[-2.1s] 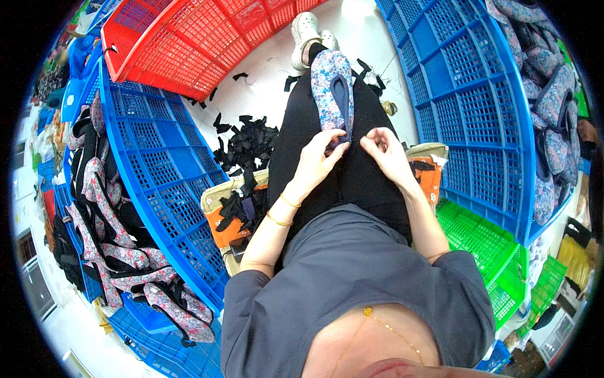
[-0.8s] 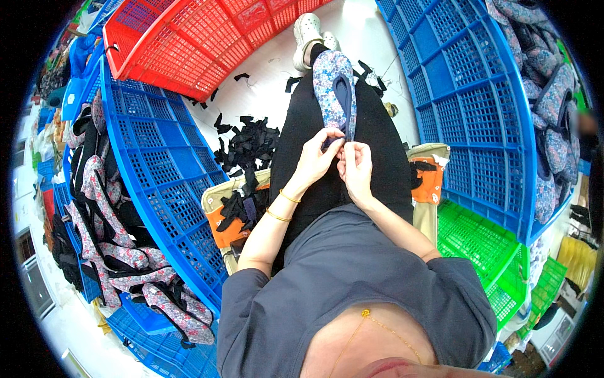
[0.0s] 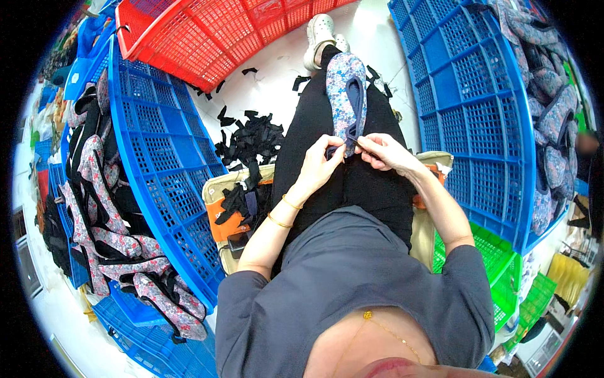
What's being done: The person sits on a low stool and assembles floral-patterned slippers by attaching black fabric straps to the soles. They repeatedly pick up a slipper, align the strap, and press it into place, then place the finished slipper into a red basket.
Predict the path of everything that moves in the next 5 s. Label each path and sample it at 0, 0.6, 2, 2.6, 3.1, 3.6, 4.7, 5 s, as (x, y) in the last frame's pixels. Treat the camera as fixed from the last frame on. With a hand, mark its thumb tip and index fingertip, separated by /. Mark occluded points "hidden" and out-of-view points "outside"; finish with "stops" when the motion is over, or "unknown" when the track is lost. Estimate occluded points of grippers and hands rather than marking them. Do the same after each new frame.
blue floral slipper: (346, 100) (346, 101) (346, 105) (344, 102) (344, 102) (346, 103) (362, 129) (353, 122)
small thread snips: (360, 143) (357, 141) (372, 128) (355, 132) (362, 124) (364, 124) (423, 85) (416, 91)
left hand: (343, 149)/(340, 147) (343, 152)/(340, 148) (324, 148)/(322, 144) (327, 143)/(327, 139) (337, 152)/(336, 146) (335, 96)/(328, 92) (333, 93)/(355, 98) (356, 120)/(350, 99)
right hand: (360, 140)/(359, 154) (353, 139)/(361, 152) (362, 132)/(368, 124) (356, 139)/(356, 121) (353, 128)/(364, 108) (355, 129)/(357, 119) (394, 91)/(397, 90) (406, 87)/(386, 90)

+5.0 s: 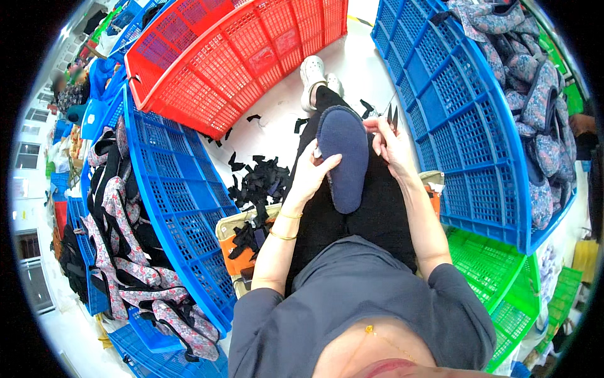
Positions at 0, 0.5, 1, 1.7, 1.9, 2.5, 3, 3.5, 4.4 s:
blue floral slipper: (343, 158) (331, 142) (353, 117) (275, 17) outside (229, 29) (229, 29) hidden hidden
blue floral slipper: hidden hidden hidden hidden hidden hidden hidden (528, 72) (341, 153)
small thread snips: (393, 119) (368, 150) (379, 133) (371, 160) (378, 151) (391, 144) (404, 162) (408, 167) (417, 177)
red plastic basket: (231, 57) (231, 57) (231, 57) (231, 57) (231, 57) (230, 27) (240, 32) (266, 36) (239, 81)
left hand: (341, 156)/(335, 137) (309, 126)/(314, 121) (342, 164)/(335, 143) (255, 34)/(255, 21) (205, 24)/(181, 16) (216, 57)/(202, 65) (216, 75)/(200, 86) (218, 73)/(204, 86) (342, 134)/(322, 110)
right hand: (382, 117)/(366, 124) (349, 155)/(348, 155) (373, 133)/(365, 141) (364, 165)/(349, 166) (370, 155)/(356, 158) (382, 140)/(370, 143) (392, 157)/(383, 157) (521, 63)/(539, 73) (395, 177)/(393, 168)

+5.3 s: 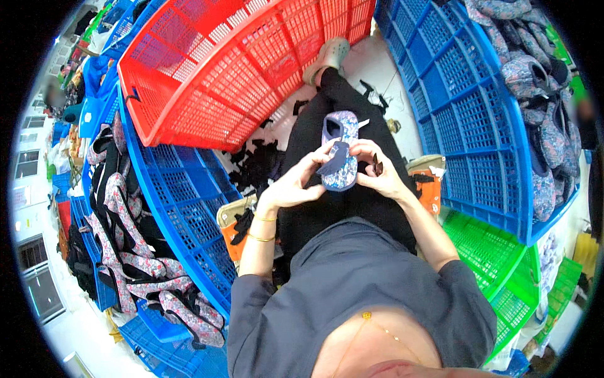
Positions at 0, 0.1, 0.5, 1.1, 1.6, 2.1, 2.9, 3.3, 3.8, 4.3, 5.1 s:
blue floral slipper: (340, 151) (336, 156) (333, 163) (328, 159) (326, 154) (328, 156) (329, 158) (334, 166) (351, 141) (359, 99) (322, 152)
small thread snips: (377, 164) (369, 176) (363, 181) (356, 163) (346, 134) (339, 130) (349, 137) (375, 130) (409, 122) (395, 136) (385, 160)
left hand: (325, 190)/(333, 161) (324, 179)/(329, 155) (320, 170)/(333, 165) (319, 143)/(323, 141) (311, 129)/(318, 128) (320, 126)/(328, 125) (324, 161)/(318, 141) (325, 180)/(330, 172) (348, 159)/(349, 146) (370, 181)/(386, 173) (314, 145)/(322, 135)
right hand: (355, 179)/(352, 155) (350, 187)/(345, 166) (343, 192)/(341, 170) (339, 170)/(337, 154) (339, 143)/(339, 125) (327, 143)/(333, 126) (343, 153)/(340, 138) (349, 168)/(346, 151) (387, 115)/(385, 117) (380, 135)/(375, 132) (365, 155)/(366, 150)

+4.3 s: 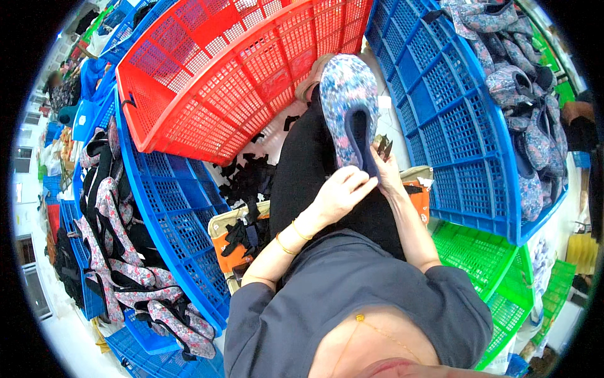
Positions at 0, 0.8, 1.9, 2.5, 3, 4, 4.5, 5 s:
blue floral slipper: (350, 113) (314, 164) (195, 67) hidden hidden hidden hidden hidden
blue floral slipper: hidden hidden (505, 86) (344, 165) (334, 171) (329, 174) stops
small thread snips: (384, 148) (374, 170) (516, 90) (381, 155) (377, 140) (321, 150) (319, 155) (316, 143)
left hand: (361, 191)/(376, 183) (306, 157)/(314, 147) (275, 112)/(277, 100) (350, 180)/(347, 162) (331, 164)/(335, 156) (306, 158)/(309, 152) (298, 159)/(302, 153) (289, 198)/(287, 185)
right hand: (370, 147)/(365, 145) (356, 166)/(356, 162) (502, 80)/(507, 81) (358, 158)/(359, 150) (356, 155)/(359, 137) (321, 167)/(315, 154) (324, 166)/(321, 152) (322, 166)/(312, 140)

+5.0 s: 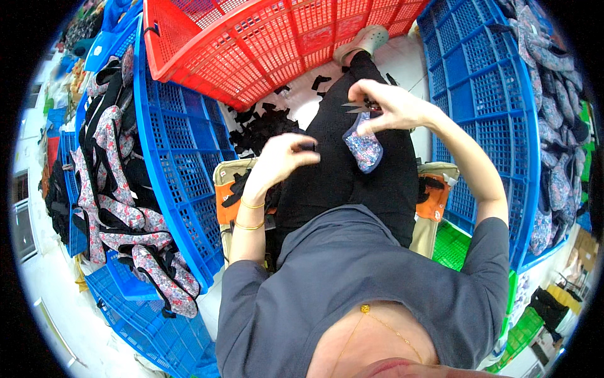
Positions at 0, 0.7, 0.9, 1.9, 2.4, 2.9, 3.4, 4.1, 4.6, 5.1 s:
blue floral slipper: (363, 144) (384, 98) (383, 90) (371, 128) (371, 139) (371, 149) hidden hidden hidden hidden
blue floral slipper: hidden hidden hidden hidden hidden hidden hidden (556, 119) (487, 127) (397, 118)
small thread snips: (361, 108) (433, 162) (426, 130) (442, 150) (448, 134) (413, 132) hidden hidden (537, 169) (422, 79)
left hand: (314, 158)/(314, 144) (373, 119)/(376, 106) (374, 120)/(371, 99) (357, 127)/(360, 110) (360, 133)/(367, 120) (363, 134)/(371, 125) outside (399, 354)/(423, 369) (401, 289)/(428, 275) (341, 132)/(337, 121)
right hand: (362, 133)/(355, 103) (422, 155)/(423, 153) (408, 124)/(411, 109) (419, 141)/(416, 126) (427, 124)/(423, 124) (401, 133)/(409, 123) (502, 102)/(510, 99) (563, 124)/(570, 137) (517, 163)/(519, 162) (417, 104)/(419, 98)

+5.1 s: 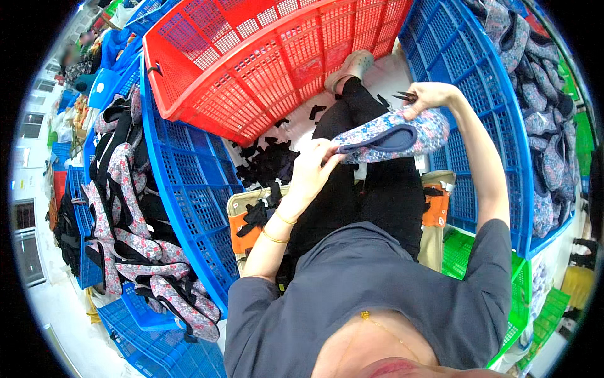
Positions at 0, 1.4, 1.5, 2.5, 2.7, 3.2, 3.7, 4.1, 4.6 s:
blue floral slipper: (389, 137) (361, 140) (361, 140) (358, 141) (362, 130) (380, 136) (362, 131) (363, 145) (365, 151)
small thread snips: (407, 96) (376, 159) (374, 160) (365, 158) (348, 174) (378, 161) (414, 145) (410, 137) (429, 130)
left hand: (340, 157)/(336, 148) (349, 175)/(355, 175) (349, 176)/(355, 177) (358, 204)/(360, 209) (356, 224)/(352, 213) (367, 133)/(384, 129) (367, 146)/(362, 132) (364, 158)/(356, 144) (365, 151)/(363, 139)
right hand: (405, 121)/(408, 114) (372, 166)/(371, 151) (372, 169)/(371, 155) (364, 170)/(364, 148) (352, 178)/(349, 160) (415, 160)/(417, 161) (395, 140)/(400, 127) (394, 128)/(393, 132) (414, 128)/(414, 143)

